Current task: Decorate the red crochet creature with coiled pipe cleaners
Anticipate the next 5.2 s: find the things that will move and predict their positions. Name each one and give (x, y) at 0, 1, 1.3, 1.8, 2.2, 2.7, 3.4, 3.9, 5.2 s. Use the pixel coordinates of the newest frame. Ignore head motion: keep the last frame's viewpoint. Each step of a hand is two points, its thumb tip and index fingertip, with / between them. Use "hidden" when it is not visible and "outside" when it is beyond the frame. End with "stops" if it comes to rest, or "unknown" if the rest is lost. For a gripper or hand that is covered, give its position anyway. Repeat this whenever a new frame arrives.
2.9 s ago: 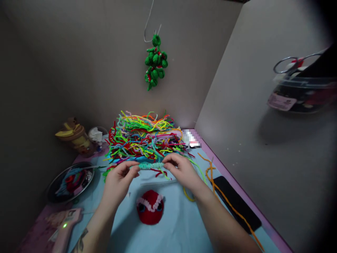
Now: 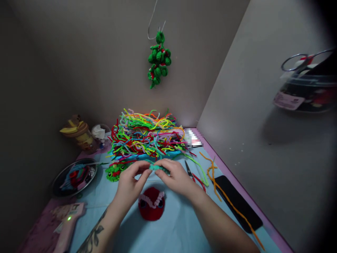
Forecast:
red crochet creature with pink brows: (152, 204) (152, 204) (152, 204) (152, 204) (152, 203) (154, 186) stops
teal coiled pipe cleaner: (155, 167) (154, 171) (151, 174) (170, 191) (175, 208) (181, 194) (168, 191) (173, 194) (170, 194)
left hand: (149, 170)/(150, 167) (149, 172)/(149, 176) (150, 178)/(149, 170) (134, 210)/(134, 198) (145, 212)/(142, 202) (154, 192)/(150, 179) (161, 199)/(154, 182) (161, 199)/(155, 186) (162, 198)/(160, 191)
right hand: (156, 171)/(152, 169) (155, 173)/(151, 172) (155, 176)/(150, 177) (166, 193)/(166, 194) (164, 192)/(166, 193) (175, 182)/(175, 180) (167, 193)/(165, 190) (169, 193)/(167, 193) (166, 196)/(166, 193)

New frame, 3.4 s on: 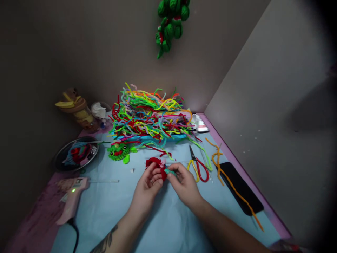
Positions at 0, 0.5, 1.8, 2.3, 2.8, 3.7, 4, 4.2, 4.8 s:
teal coiled pipe cleaner: (171, 172) (176, 175) (172, 175) (171, 178) (171, 179) (177, 193) (167, 184) (171, 182) (172, 181)
left hand: (164, 179)/(156, 163) (164, 179)/(157, 166) (164, 179)/(163, 172) (165, 180)/(161, 175) (164, 180)/(160, 175) (163, 181)/(160, 174) (162, 179)/(159, 175) stops
right hand: (169, 174)/(168, 171) (172, 174)/(170, 174) (168, 177)/(168, 174) (168, 180)/(167, 176) (167, 178)/(166, 177) (166, 180)/(166, 181) (164, 183)/(165, 181) (166, 184)/(163, 181) (167, 180)/(166, 180)

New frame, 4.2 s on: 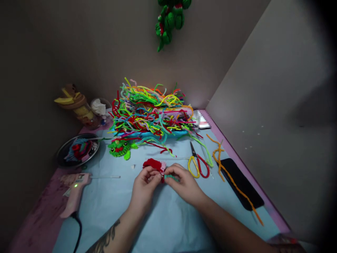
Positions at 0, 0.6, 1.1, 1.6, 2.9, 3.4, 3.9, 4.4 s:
teal coiled pipe cleaner: (171, 178) (173, 176) (174, 180) (168, 177) (158, 171) (162, 178) (169, 173) (170, 168)
left hand: (162, 174)/(158, 171) (163, 176)/(159, 169) (163, 175)/(156, 169) (157, 171)/(154, 164) (148, 164)/(152, 156) (149, 165)/(153, 161) (151, 167)/(154, 162) (151, 167)/(156, 161)
right hand: (166, 179)/(164, 177) (167, 175)/(166, 175) (164, 178)/(162, 177) (166, 179)/(157, 173) (172, 169)/(169, 167) (163, 181)/(163, 167) (166, 175)/(163, 171) (169, 169)/(167, 165)

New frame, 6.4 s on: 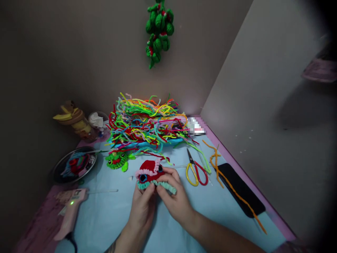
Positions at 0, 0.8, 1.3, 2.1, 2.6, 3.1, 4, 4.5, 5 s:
red crochet creature with pink brows: (150, 173) (146, 178) (144, 177) (143, 177) (143, 176) (149, 176) (146, 174) (145, 173) (149, 173)
teal coiled pipe cleaner: (156, 183) (153, 184) (151, 189) (151, 185) (150, 185) (151, 190) (147, 191) (149, 184) (149, 187)
left hand: (154, 183)/(151, 174) (152, 185)/(150, 175) (148, 182)/(147, 177) (146, 180)/(143, 170) (141, 180)/(140, 170) (138, 185)/(140, 171) (140, 181)/(139, 167) (143, 178)/(141, 169) (143, 181)/(142, 169)
right hand: (159, 186)/(157, 183) (159, 186)/(156, 183) (155, 195)/(151, 187) (165, 183)/(163, 180) (167, 184)/(166, 183) (163, 186)/(166, 180) (170, 182)/(169, 182) (166, 186)/(163, 184) (167, 184)/(165, 184)

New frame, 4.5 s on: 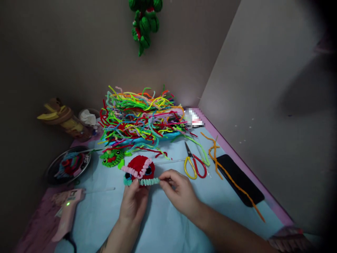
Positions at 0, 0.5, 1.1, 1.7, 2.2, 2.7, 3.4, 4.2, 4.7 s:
red crochet creature with pink brows: (139, 171) (143, 171) (145, 175) (146, 177) (145, 177) (146, 175) (144, 172) (147, 177) (148, 176)
teal coiled pipe cleaner: (144, 182) (144, 185) (147, 191) (148, 194) (147, 196) (147, 190) (146, 184) (149, 193) (150, 190)
left hand: (137, 177)/(135, 167) (137, 180)/(136, 167) (135, 185)/(138, 170) (139, 188)/(142, 172) (135, 191)/(137, 174) (136, 185)/(136, 170) (139, 179)/(141, 168) (138, 190)/(143, 169) (144, 184)/(145, 166)
right hand: (162, 183)/(158, 181) (164, 181)/(161, 180) (163, 180)/(171, 178) (161, 188)/(160, 181) (163, 182)/(169, 179) (165, 183)/(164, 182) (159, 187)/(159, 184) (162, 187)/(162, 184) (160, 182)/(159, 180)

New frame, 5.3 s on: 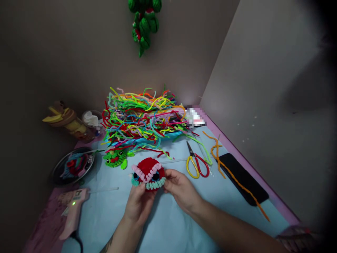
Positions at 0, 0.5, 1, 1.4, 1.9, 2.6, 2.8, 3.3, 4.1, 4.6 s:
red crochet creature with pink brows: (148, 173) (152, 174) (150, 174) (151, 176) (153, 177) (154, 177) (154, 178) (152, 177) (151, 176) (153, 178)
teal coiled pipe cleaner: (151, 186) (152, 188) (152, 188) (153, 192) (153, 194) (155, 194) (155, 195) (152, 194) (153, 193) (154, 195)
left hand: (145, 181)/(147, 167) (145, 183)/(147, 170) (146, 184)/(146, 167) (145, 185)/(148, 166) (145, 187)/(148, 174) (147, 186)/(150, 170) (146, 187)/(149, 170) (142, 188)/(144, 169) (145, 187)/(148, 170) (147, 188)/(150, 167)
right hand: (163, 183)/(161, 178) (164, 180)/(161, 182) (166, 179)/(164, 179) (167, 186)/(165, 183) (166, 187)/(166, 183) (167, 183)/(165, 183) (168, 184)/(164, 184) (169, 192)/(168, 185) (167, 186)/(164, 185) (167, 194)/(165, 187)

